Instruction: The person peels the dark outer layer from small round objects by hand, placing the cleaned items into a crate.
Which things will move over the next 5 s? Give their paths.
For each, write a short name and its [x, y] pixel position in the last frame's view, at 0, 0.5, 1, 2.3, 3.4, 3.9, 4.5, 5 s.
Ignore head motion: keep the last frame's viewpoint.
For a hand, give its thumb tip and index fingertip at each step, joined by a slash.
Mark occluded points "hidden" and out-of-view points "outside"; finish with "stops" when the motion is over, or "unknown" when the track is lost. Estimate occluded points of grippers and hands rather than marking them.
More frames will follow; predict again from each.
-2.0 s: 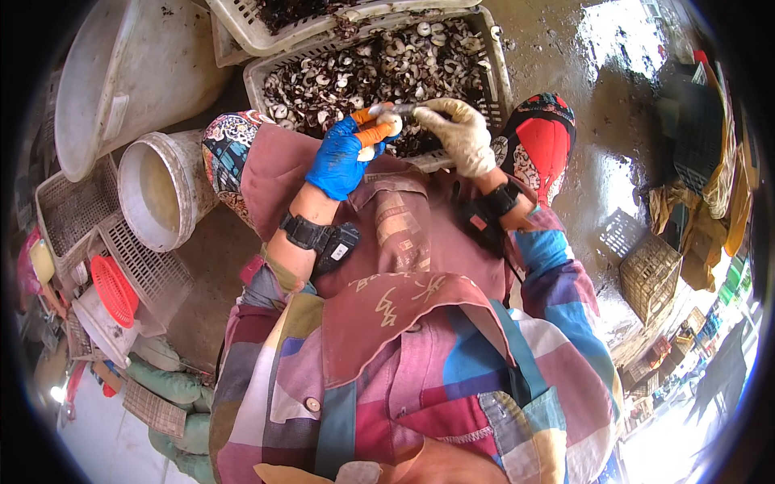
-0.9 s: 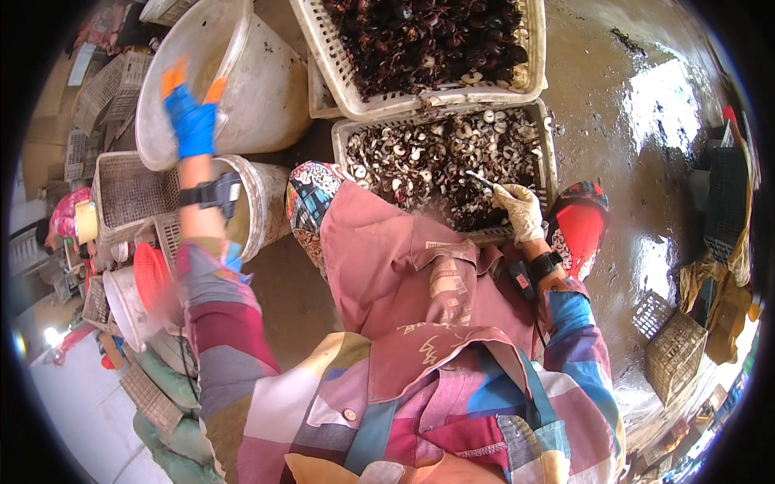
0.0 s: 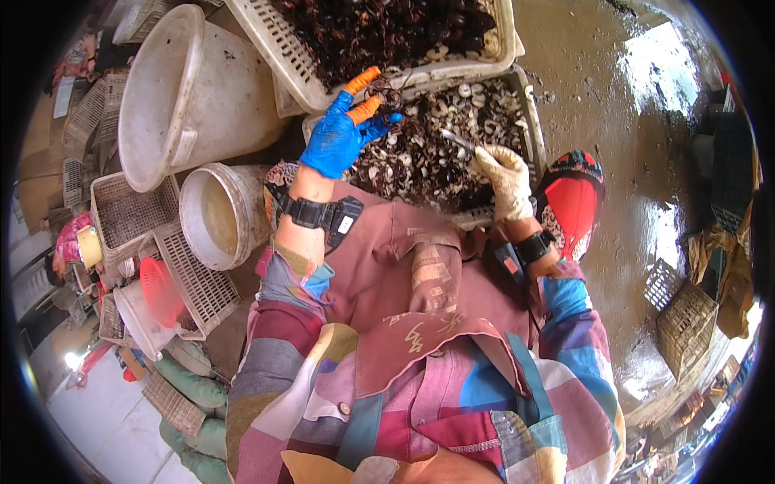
small metal peeling knife: [459, 140] [440, 139] [442, 157] [456, 169] [452, 148] [461, 156] [445, 146] [489, 167]
round water chestnut: [380, 98] [405, 133] [410, 160] [421, 163] [427, 171] [424, 181] [445, 178] [416, 150]
left hand: [376, 100]/[375, 73] [396, 140]/[403, 116] [406, 155]/[416, 137] [432, 174]/[425, 143] [444, 184]/[441, 159] [435, 193]/[432, 175] [453, 198]/[458, 172] [437, 166]/[425, 136]
right hand: [477, 153]/[475, 153] [467, 148]/[473, 144] [464, 162]/[471, 155] [478, 174]/[484, 165] [467, 161]/[469, 156] [474, 161]/[478, 159] [465, 153]/[461, 154] [479, 163]/[478, 160]

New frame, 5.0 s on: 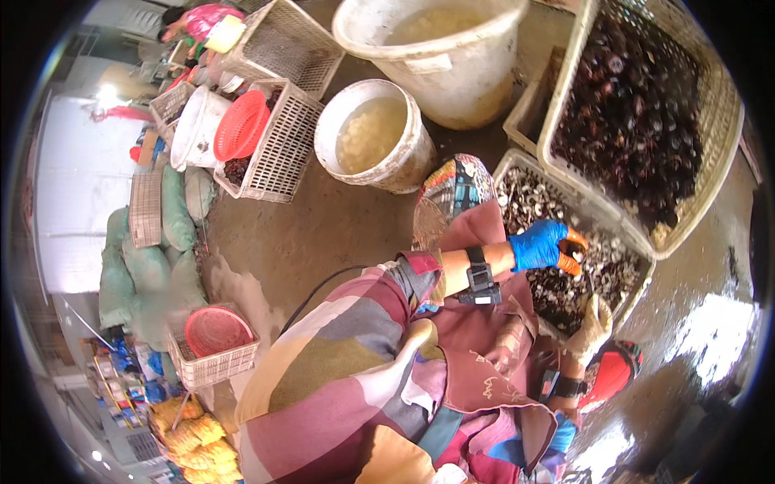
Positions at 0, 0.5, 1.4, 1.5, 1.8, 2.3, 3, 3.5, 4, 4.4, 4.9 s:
small metal peeling knife: [596, 305] [581, 274] [583, 272] [563, 272] [586, 274] [582, 279] [557, 274] [576, 280] [594, 285] [592, 288] [564, 277]
round water chestnut: [574, 253] [566, 252] [570, 267] [563, 268] [563, 274] [568, 282] [554, 273] [559, 286] [566, 296] [567, 290] [555, 273]
left hand: [578, 276]/[585, 249] [566, 275]/[578, 250] [573, 288]/[583, 266] [565, 290]/[577, 268] [561, 291]/[570, 276] [563, 301]/[579, 278] [553, 291]/[565, 275] [553, 305]/[566, 288] [561, 314]/[576, 295] [567, 294]/[580, 275] [553, 284]/[568, 269]
right hand: [593, 297]/[593, 294] [588, 296]/[593, 293] [589, 287]/[590, 285] [574, 290]/[578, 287] [586, 293]/[587, 294] [586, 284]/[582, 286] [567, 294]/[571, 291] [581, 296]/[583, 298] [597, 302]/[597, 304] [593, 307]/[595, 305] [574, 295]/[579, 290]

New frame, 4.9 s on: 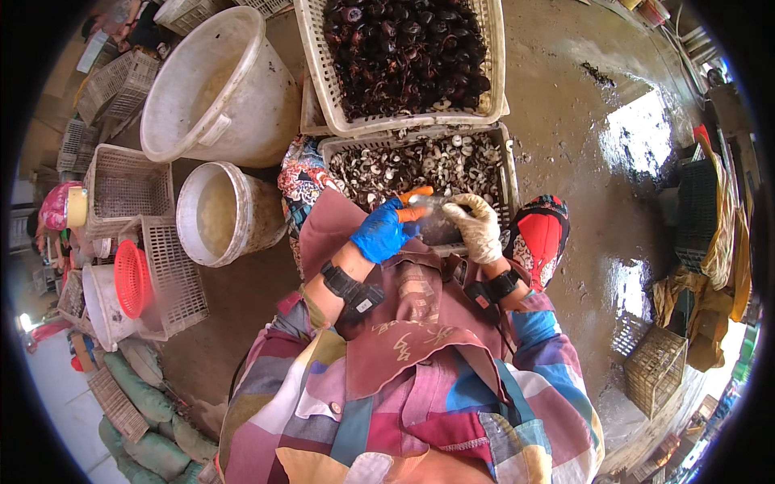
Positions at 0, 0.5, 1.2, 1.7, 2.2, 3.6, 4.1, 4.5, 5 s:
small metal peeling knife: [429, 201] [427, 195] [446, 197] [438, 198] [441, 197] [429, 204] [449, 197] [428, 209] [433, 202]

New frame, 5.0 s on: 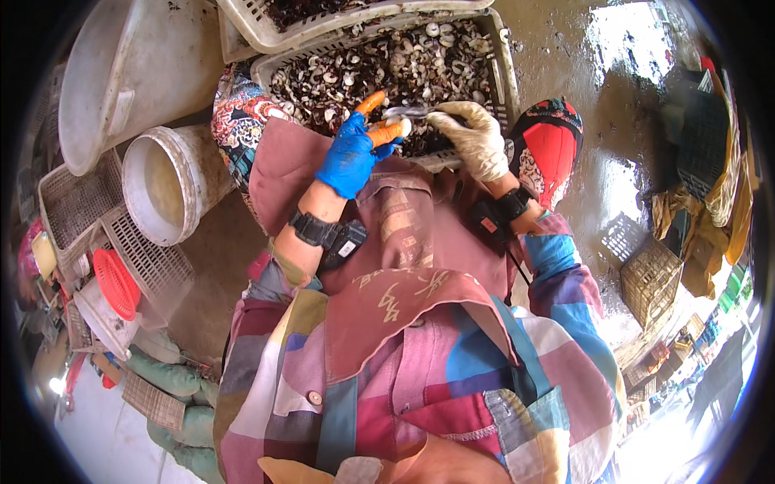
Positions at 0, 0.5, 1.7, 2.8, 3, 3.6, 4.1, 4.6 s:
small metal peeling knife: [408, 111] [424, 110] [456, 61] [392, 114] [421, 102] [389, 97] [419, 107] [417, 120]
round water chestnut: hidden hidden [396, 16] [392, 108] [402, 128] [392, 120] [381, 104] [384, 124]
left hand: [395, 129]/[389, 101] [412, 136]/[397, 89] [408, 30]/[405, 3] [409, 123]/[401, 97] [413, 142]/[409, 116] [409, 139]/[403, 109] [399, 121]/[394, 90] [404, 141]/[402, 117]
right hand: [435, 117]/[436, 113] [441, 115]/[445, 115] [470, 77]/[463, 87] [427, 114]/[428, 111] [441, 107]/[444, 105] [419, 104]/[418, 105] [446, 118]/[447, 114] [440, 121]/[442, 116]

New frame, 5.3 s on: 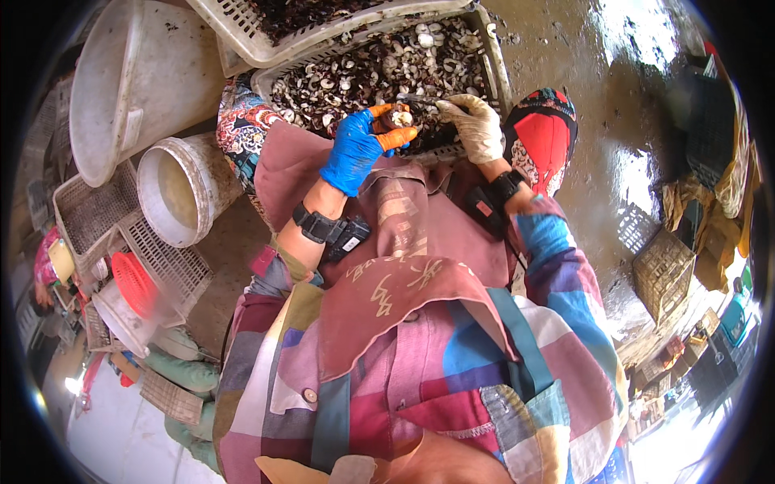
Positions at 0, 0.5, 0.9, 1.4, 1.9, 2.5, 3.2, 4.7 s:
small metal peeling knife: [419, 99] [425, 100] [427, 93] [403, 110] [417, 100] [413, 103] [403, 109] [415, 118]
left hand: [409, 133]/[407, 111] [412, 132]/[410, 110] [408, 132]/[406, 102] [386, 119]/[397, 108] [385, 120]/[391, 102] [388, 125]/[398, 109] [388, 129]/[405, 117] [398, 134]/[381, 96]
right hand: [437, 105]/[439, 102] [441, 106]/[443, 103] [443, 103]/[444, 101] [430, 114]/[430, 108] [436, 104]/[436, 102] [431, 105]/[433, 102] [433, 109]/[434, 105] [426, 123]/[429, 125]

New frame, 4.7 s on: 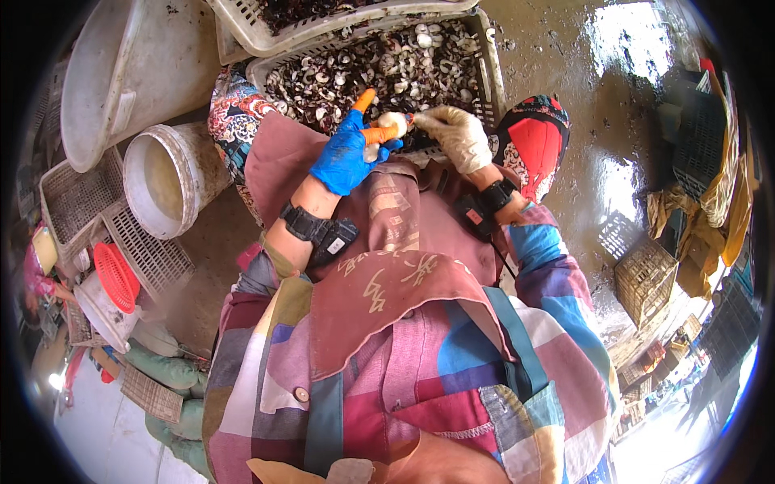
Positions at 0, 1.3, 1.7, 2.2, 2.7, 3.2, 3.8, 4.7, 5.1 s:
small metal peeling knife: [411, 116] [399, 107] [422, 96] [402, 105] [397, 112] [410, 106] [422, 88] [419, 53] [399, 80]
round water chestnut: [371, 152] [371, 146] [368, 148] [369, 146] [367, 147] [365, 150] [365, 114] hidden hidden
round water chestnut: [392, 125] [394, 115] [390, 119] [391, 121] [388, 119] [389, 124] [376, 104] hidden hidden
dark unpeeled water chestnut: hidden hidden hidden hidden hidden hidden hidden [398, 56] [381, 90]
left hand: [395, 131]/[379, 92] [382, 121]/[394, 103] [383, 120]/[393, 106] [388, 123]/[396, 108] [385, 123]/[393, 110] [387, 123]/[394, 101] [369, 63]/[395, 73] [405, 73]/[404, 41] [398, 106]/[388, 74]
right hand: [422, 122]/[425, 124] [426, 110]/[430, 103] [434, 103]/[435, 102] [428, 109]/[430, 103] [428, 113]/[429, 107] [430, 111]/[429, 107] [441, 99]/[439, 101] [445, 66]/[440, 70] [424, 90]/[425, 90]

